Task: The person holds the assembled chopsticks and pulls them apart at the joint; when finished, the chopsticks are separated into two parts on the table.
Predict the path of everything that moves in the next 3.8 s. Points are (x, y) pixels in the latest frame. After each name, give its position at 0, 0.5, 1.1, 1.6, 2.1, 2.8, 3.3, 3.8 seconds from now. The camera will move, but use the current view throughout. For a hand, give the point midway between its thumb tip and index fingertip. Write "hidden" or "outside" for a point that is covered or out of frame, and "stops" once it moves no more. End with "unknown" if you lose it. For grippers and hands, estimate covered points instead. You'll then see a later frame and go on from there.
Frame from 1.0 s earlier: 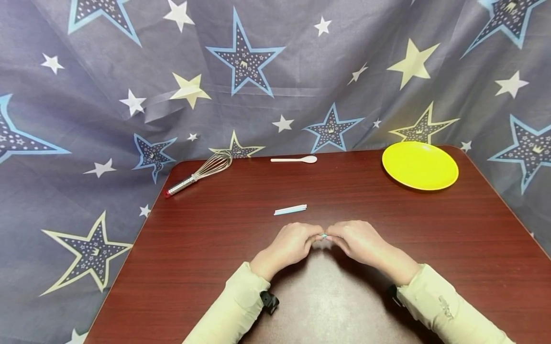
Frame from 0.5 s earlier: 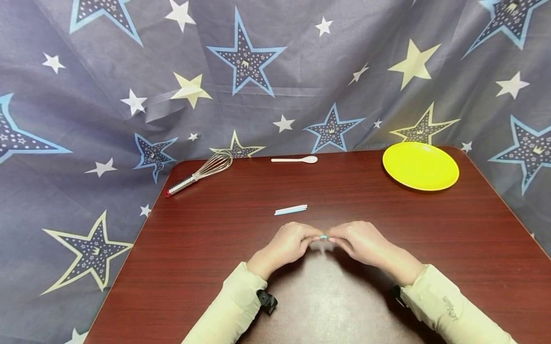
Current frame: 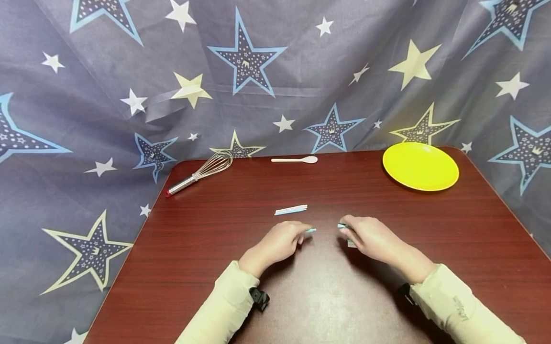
light blue chopstick half: (307, 232) (298, 224) (294, 221) (293, 216) stops
light blue chopstick half: (345, 226) (354, 221) (358, 226) (360, 228) (358, 232) (357, 236) stops
left hand: (301, 231) (296, 225) (286, 220) (284, 216) stops
right hand: (335, 229) (346, 223) (354, 228) (358, 229) (355, 232) stops

